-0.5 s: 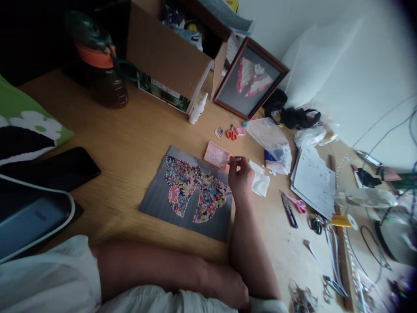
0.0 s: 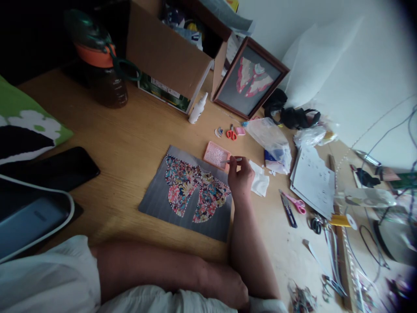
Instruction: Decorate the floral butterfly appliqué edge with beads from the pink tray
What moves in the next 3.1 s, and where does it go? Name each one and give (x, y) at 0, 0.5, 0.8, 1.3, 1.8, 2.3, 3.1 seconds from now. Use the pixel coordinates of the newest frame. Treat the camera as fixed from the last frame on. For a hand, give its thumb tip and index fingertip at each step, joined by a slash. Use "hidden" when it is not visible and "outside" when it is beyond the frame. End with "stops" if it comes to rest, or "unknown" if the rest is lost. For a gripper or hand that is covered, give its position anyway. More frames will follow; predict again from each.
silver metal tweezers: (232, 161) (236, 160) (244, 181) (220, 199) (217, 199) stops
left hand: (239, 310)/(229, 312) outside outside outside outside outside outside
right hand: (233, 157)/(230, 163) (237, 157)/(234, 163) (243, 178)/(238, 180) (222, 197)/(219, 200) (219, 197)/(216, 200) stops

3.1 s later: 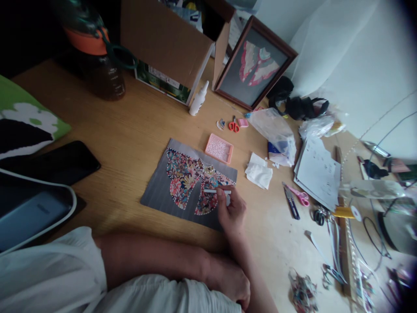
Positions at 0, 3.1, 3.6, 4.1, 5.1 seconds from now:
silver metal tweezers: (218, 191) (235, 186) (220, 192) stops
right hand: (220, 190)/(216, 192) (236, 181)/(231, 184) (222, 190)/(219, 193) stops

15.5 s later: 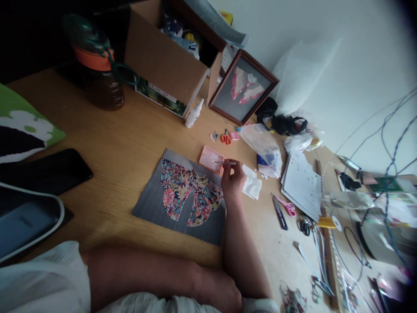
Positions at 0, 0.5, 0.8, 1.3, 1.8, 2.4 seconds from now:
silver metal tweezers: (226, 163) (230, 192) (220, 203) (213, 208) stops
right hand: (228, 160)/(224, 163) (230, 188)/(225, 190) (221, 202)/(217, 204) (216, 203)/(212, 209) stops

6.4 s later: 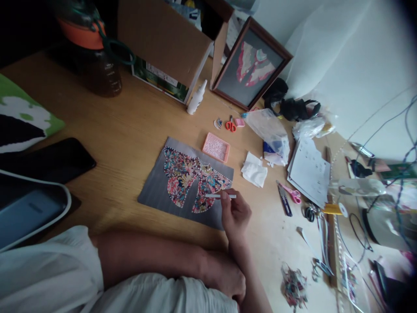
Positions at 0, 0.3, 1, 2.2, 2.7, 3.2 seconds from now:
silver metal tweezers: (221, 196) (218, 197) (216, 197) (216, 196) (226, 191) (235, 150)
right hand: (223, 192)/(219, 196) (221, 193)/(217, 198) (218, 193)/(215, 198) (219, 192)/(216, 198) (229, 186)/(224, 190) (235, 146)/(231, 153)

